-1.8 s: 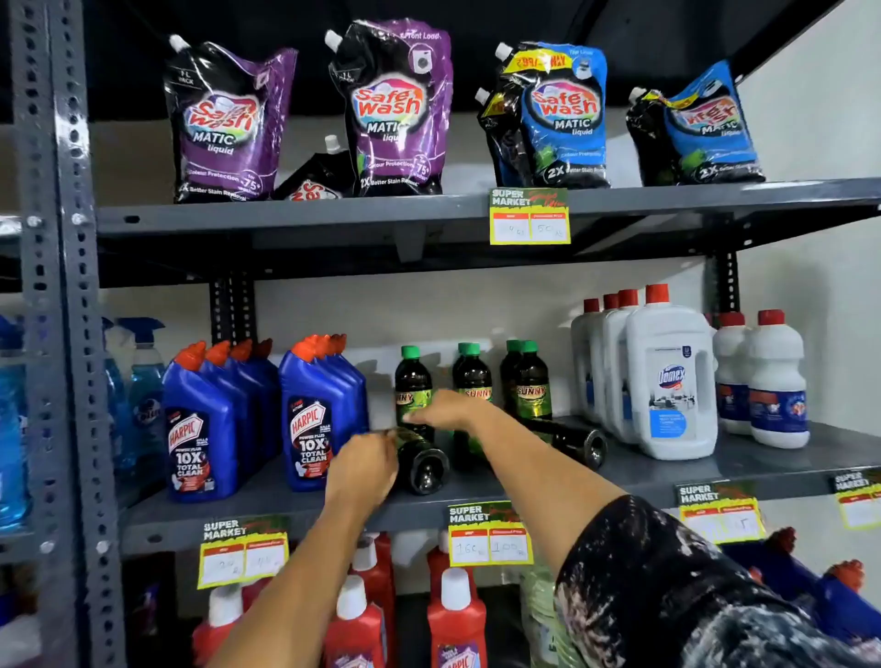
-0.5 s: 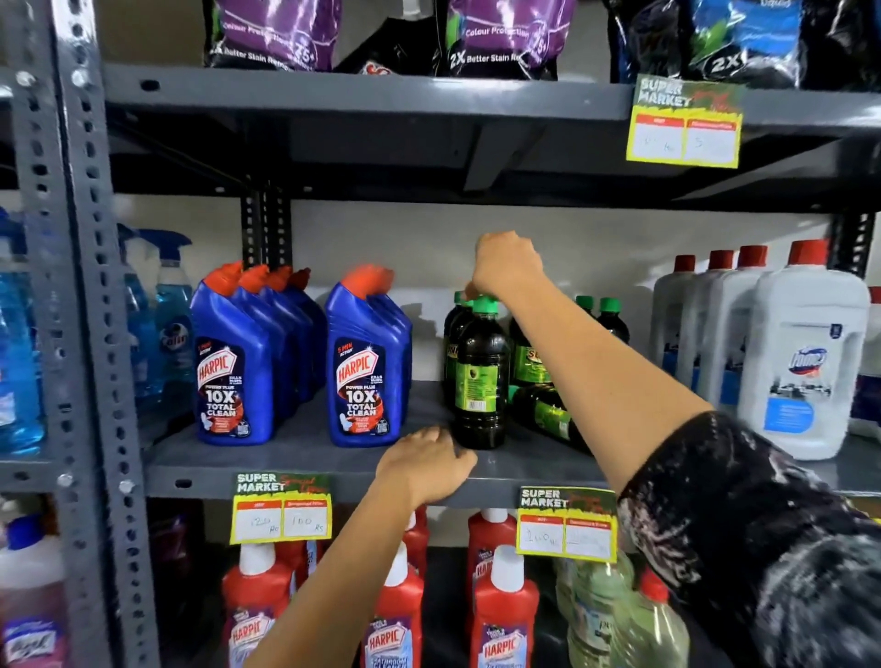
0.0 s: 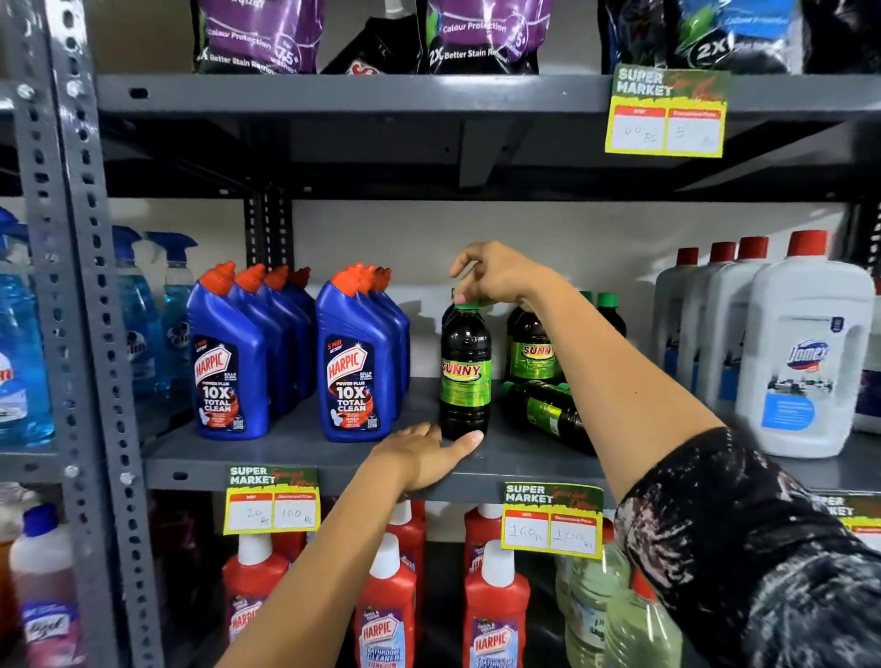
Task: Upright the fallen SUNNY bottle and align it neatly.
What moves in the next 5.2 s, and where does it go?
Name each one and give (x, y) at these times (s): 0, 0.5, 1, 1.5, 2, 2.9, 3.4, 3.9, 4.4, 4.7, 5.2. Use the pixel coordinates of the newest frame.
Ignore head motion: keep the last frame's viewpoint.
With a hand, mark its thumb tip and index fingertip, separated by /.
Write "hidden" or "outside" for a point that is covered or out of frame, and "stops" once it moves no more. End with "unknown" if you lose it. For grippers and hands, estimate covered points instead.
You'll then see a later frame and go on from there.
dark SUNNY bottle with green cap: (551, 415) (551, 415) (539, 381) (540, 371) stops
dark SUNNY bottle with green cap: (678, 426) (678, 426) (678, 426) (678, 426) (678, 426) (646, 429) (635, 374) (624, 373) (646, 374) stops
left hand: (478, 435)/(438, 423) (486, 443)/(440, 414) (486, 445)/(445, 414) (485, 444)/(446, 415) (486, 445)/(441, 416) (489, 444)/(447, 414) (486, 442)/(445, 417) (569, 460)/(521, 442) (550, 467)/(513, 476) (552, 466)/(516, 473) (556, 466)/(522, 471)
right hand: (463, 302)/(455, 282) (491, 295)/(491, 276) (512, 365)/(543, 320) (520, 313)/(573, 289) (530, 294)/(551, 284) (585, 426)/(610, 390) (598, 332)/(662, 314) (604, 298)/(651, 277) (649, 304)/(638, 296) (656, 301)/(645, 295) (662, 281)/(644, 287)

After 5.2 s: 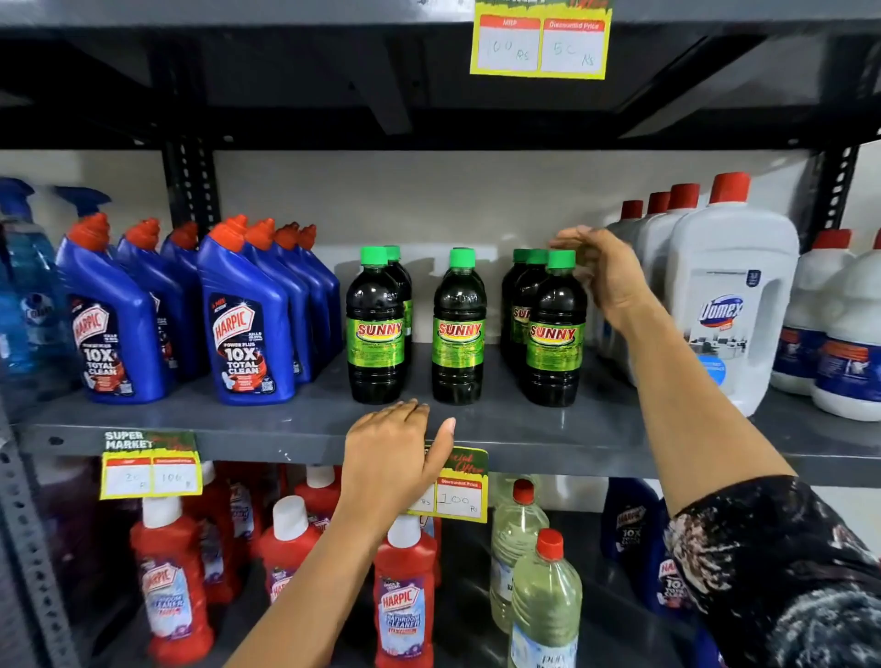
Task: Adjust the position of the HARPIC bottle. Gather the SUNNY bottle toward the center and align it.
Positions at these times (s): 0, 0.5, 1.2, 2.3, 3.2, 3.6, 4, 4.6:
left hand: (449, 429)/(424, 435) (252, 369)/(211, 336) (171, 379)/(58, 324) (403, 387)/(361, 354) (403, 389)/(365, 351) (403, 389)/(370, 352) (414, 387)/(376, 346) (503, 397)/(433, 355)
right hand: (576, 233)/(556, 240) (382, 291)/(377, 291) (202, 379)/(291, 320) (421, 392)/(477, 350) (436, 391)/(483, 358) (435, 393)/(482, 357) (440, 391)/(491, 352) (520, 391)/(571, 351)

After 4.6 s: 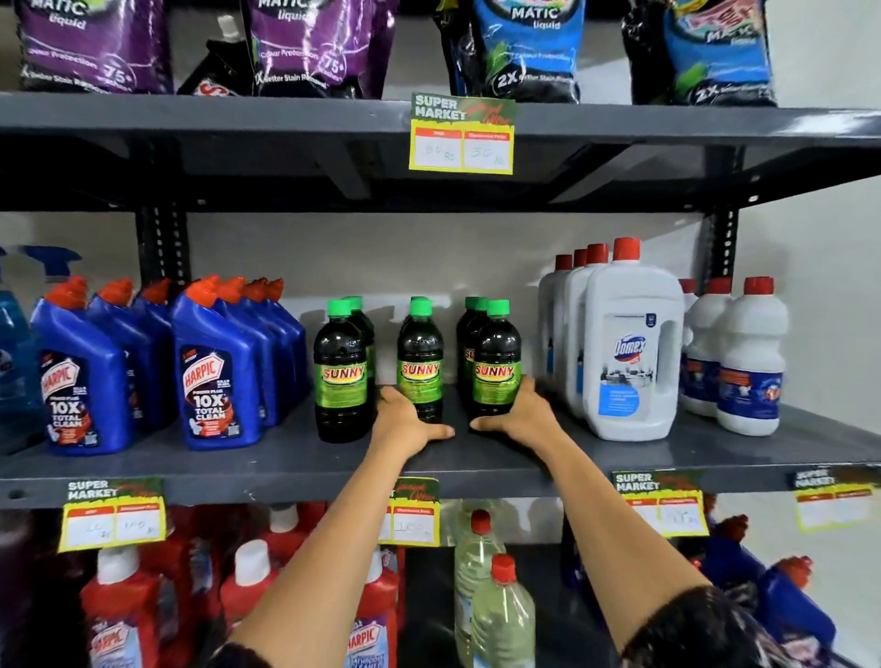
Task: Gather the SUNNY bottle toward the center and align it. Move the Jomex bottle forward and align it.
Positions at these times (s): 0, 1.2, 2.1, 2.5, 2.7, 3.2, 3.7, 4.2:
left hand: (455, 431)/(393, 395) (369, 423)/(311, 389) (371, 429)/(322, 401) (375, 428)/(309, 389) (378, 409)/(299, 367) (596, 410)/(569, 389) (645, 426)/(626, 398) (635, 429)/(613, 404)
right hand: (470, 424)/(515, 386) (471, 434)/(510, 390) (466, 434)/(510, 393) (466, 436)/(512, 393) (471, 437)/(521, 398) (653, 431)/(674, 435) (721, 420)/(768, 389) (725, 424)/(771, 395)

